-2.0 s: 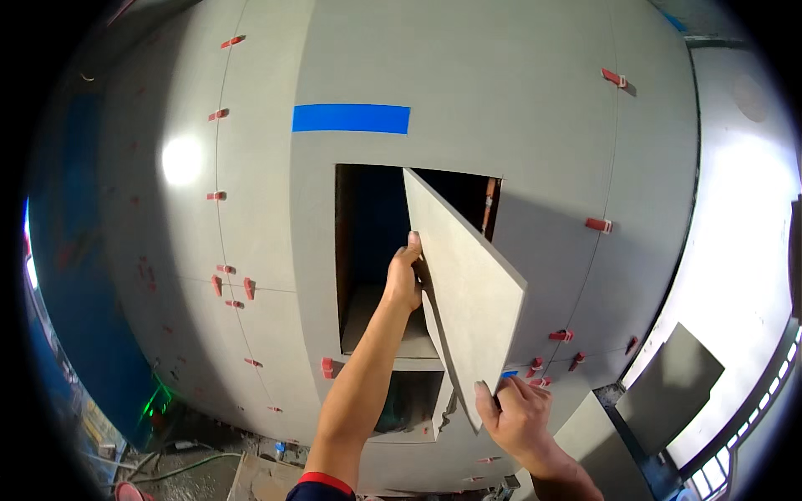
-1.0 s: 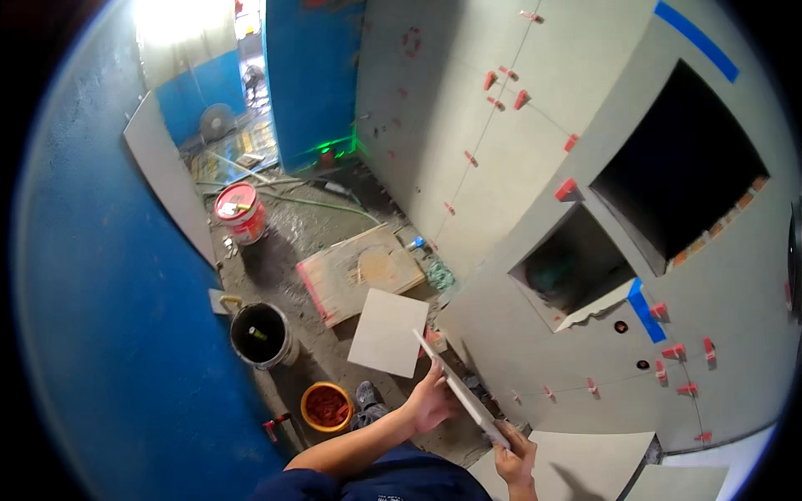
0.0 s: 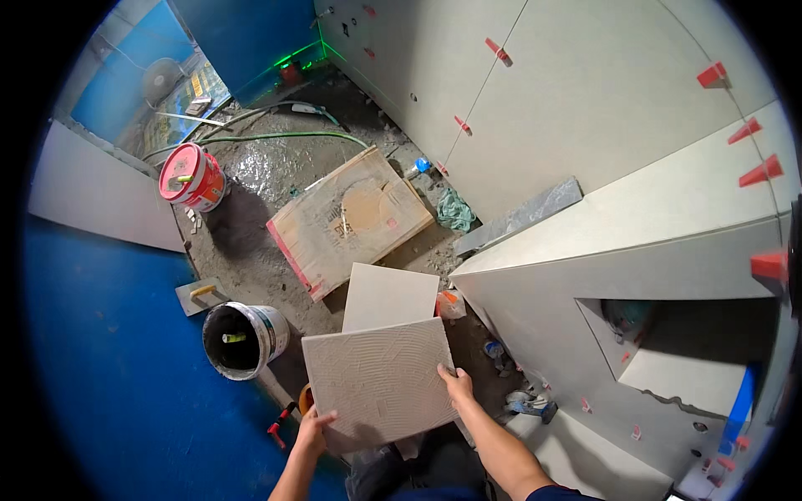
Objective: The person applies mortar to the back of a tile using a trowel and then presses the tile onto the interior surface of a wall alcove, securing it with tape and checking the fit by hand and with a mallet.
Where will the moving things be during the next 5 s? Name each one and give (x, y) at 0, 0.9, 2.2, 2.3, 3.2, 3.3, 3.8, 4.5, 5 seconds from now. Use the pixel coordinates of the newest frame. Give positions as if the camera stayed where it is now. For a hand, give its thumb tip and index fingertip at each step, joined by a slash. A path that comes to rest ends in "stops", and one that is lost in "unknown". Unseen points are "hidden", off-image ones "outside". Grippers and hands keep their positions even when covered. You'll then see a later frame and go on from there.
square tile with ribbed back: (378, 382) (392, 321) (366, 319) (350, 323) (280, 367) stops
trowel with lime-green handle: (234, 338) (234, 338) (234, 338) (234, 338) (275, 310) (252, 315) (269, 291) (249, 323) (288, 308)
left hand: (334, 412)/(332, 401) (362, 366)/(356, 368) (354, 421)/(356, 424) (338, 427)/(341, 431) (349, 404)/(346, 403) (360, 405)/(356, 404) (358, 396)/(354, 400) (348, 400)/(345, 402) (346, 399)/(342, 401)
right hand: (436, 365)/(449, 369) (448, 304)/(455, 306) (386, 336)/(384, 328) (352, 346)/(351, 335) (282, 320)/(282, 317) (264, 323)/(258, 319) (269, 289)/(273, 288) (252, 328)/(254, 322) (291, 315)/(294, 315)

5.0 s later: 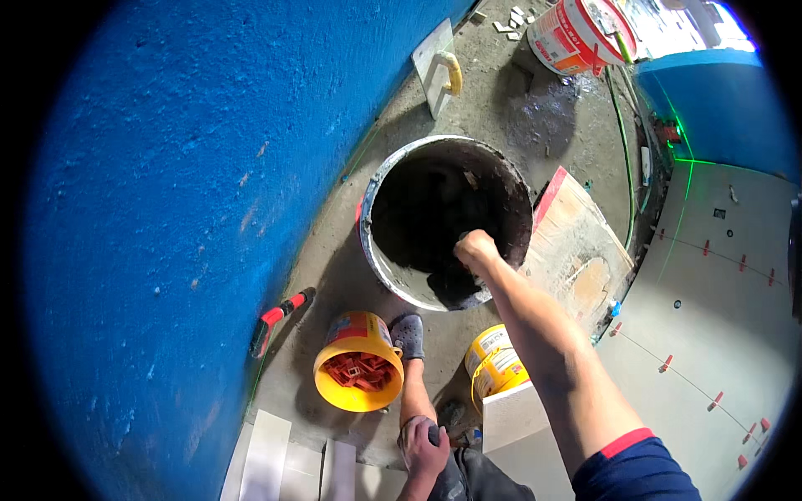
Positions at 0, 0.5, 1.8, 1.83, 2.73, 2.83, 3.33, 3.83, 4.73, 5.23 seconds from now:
trowel with lime-green handle: (465, 243) (441, 235) (538, 445) (545, 445) (481, 210) (478, 207) (421, 228) (463, 271) (556, 444) (481, 221)
left hand: (442, 430)/(431, 423) (434, 434)/(424, 426) (426, 444)/(419, 438) (425, 444)/(418, 437) (436, 432)/(425, 427) (435, 429)/(426, 426) (438, 434)/(430, 427) (429, 439)/(422, 433) (418, 440)/(412, 435) (430, 433)/(423, 427)
right hand: (459, 253)/(462, 258) (427, 238)/(427, 247) (512, 451)/(515, 453) (517, 451)/(519, 453) (465, 210)/(468, 208) (459, 212)/(462, 208) (407, 235)/(413, 245) (465, 309)/(463, 304) (530, 461)/(532, 456) (491, 258)/(492, 253)

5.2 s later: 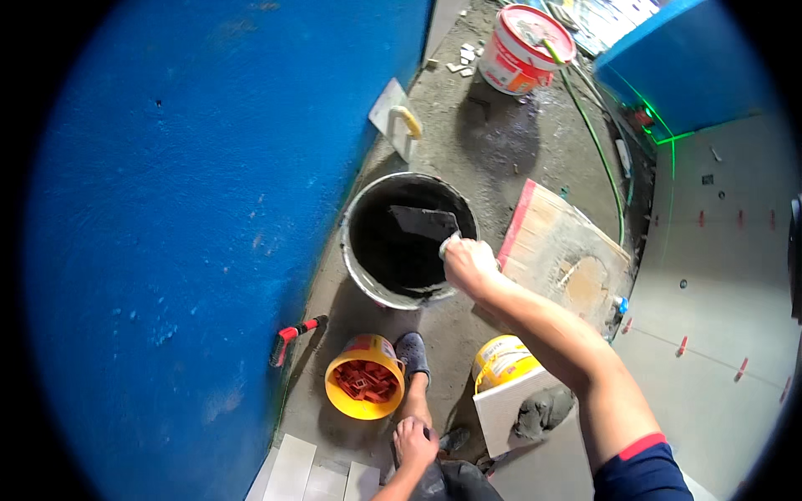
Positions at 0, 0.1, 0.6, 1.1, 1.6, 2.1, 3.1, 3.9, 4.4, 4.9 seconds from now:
square tile with ribbed back: (526, 411) (526, 411) (526, 411) (526, 411) (526, 411) (526, 411) (534, 393) (526, 393) (523, 395) (520, 395)
trowel with lime-green handle: (442, 233) (438, 228) (402, 257) (428, 275) (535, 439) (551, 452) (568, 420) (573, 405) (590, 372) (566, 393)
left hand: (430, 432)/(423, 426) (431, 431)/(424, 425) (426, 423)/(420, 422) (426, 435)/(420, 429) (419, 446)/(412, 437) (450, 417)/(434, 402) (466, 393)/(438, 381) (462, 395)/(437, 385) (469, 396)/(445, 387) (476, 399)/(447, 388)
right hand: (454, 262)/(457, 258) (434, 248)/(438, 248) (394, 265)/(401, 272) (437, 313)/(440, 301) (520, 467)/(530, 462) (561, 450)/(544, 462) (556, 439)/(568, 440) (583, 408)/(571, 418) (591, 385)/(599, 381) (568, 412)/(581, 404)

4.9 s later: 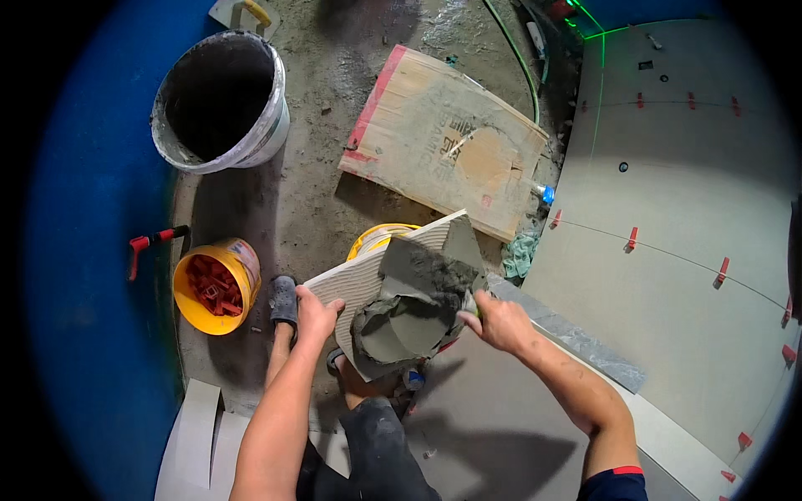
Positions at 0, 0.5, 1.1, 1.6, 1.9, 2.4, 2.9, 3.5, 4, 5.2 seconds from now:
trowel with lime-green handle: (456, 288) (453, 287) (417, 359) (425, 381) (456, 356) (398, 369) (463, 365) (505, 325) (498, 292) (448, 291)
left hand: (339, 302)/(301, 289) (341, 304)/(303, 291) (341, 303)/(306, 290) (277, 405)/(261, 387) (279, 405)/(260, 389) (279, 400)/(260, 381) (279, 395)/(259, 376) (283, 398)/(263, 380) stops
right hand: (463, 318)/(485, 307) (462, 309)/(477, 304) (439, 367)/(441, 380) (434, 397)/(441, 398) (457, 373)/(449, 378) (390, 394)/(397, 394) (454, 382)/(449, 385) (502, 339)/(498, 346) (501, 307)/(494, 315) (453, 304)/(447, 319)

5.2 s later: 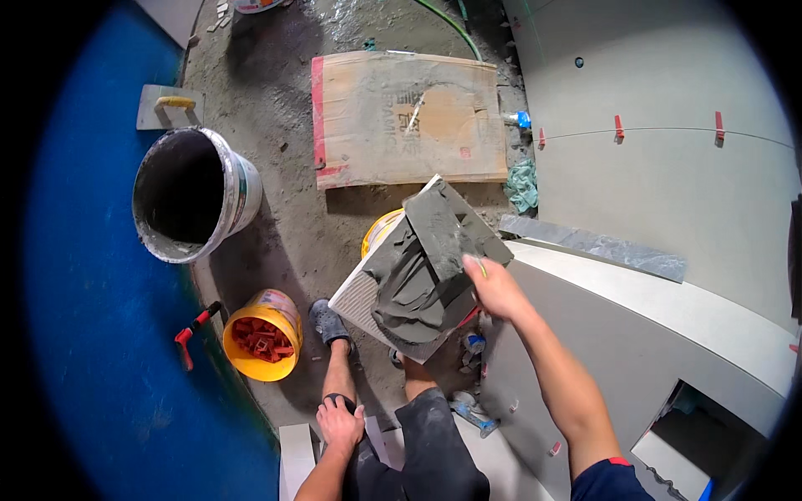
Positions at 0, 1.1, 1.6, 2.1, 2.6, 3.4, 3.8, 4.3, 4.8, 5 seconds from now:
trowel with lime-green handle: (454, 254) (418, 309) (432, 351) (468, 349) (453, 374) (375, 372) (355, 363) (317, 322) (442, 368) (443, 373)
right hand: (461, 265)/(465, 280) (430, 311)/(425, 325) (440, 368)/(455, 366) (476, 370)/(489, 363) (472, 382)/(468, 398) (383, 402)/(391, 391) (362, 392)/(370, 382) (319, 354)/(331, 345) (443, 389)/(449, 385) (447, 393)/(451, 387)

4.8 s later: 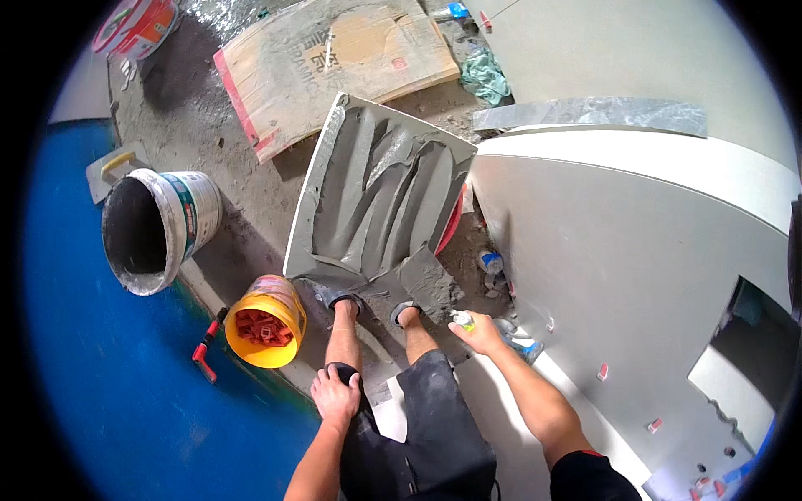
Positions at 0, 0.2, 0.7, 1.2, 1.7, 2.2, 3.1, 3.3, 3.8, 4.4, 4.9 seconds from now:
trowel with lime-green handle: (445, 303) (453, 307) (429, 284) (432, 275) (490, 183) (446, 111) (473, 257) (469, 299) (391, 321) (332, 341) (349, 316)
right hand: (450, 327)/(460, 320) (463, 329)/(466, 321) (445, 306)/(448, 299) (453, 294)/(460, 287) (484, 209)/(495, 211) (451, 127)/(468, 136) (486, 304)/(497, 289) (463, 345)/(476, 332) (375, 361)/(386, 366) (346, 383)/(353, 382) (376, 382)/(391, 367)

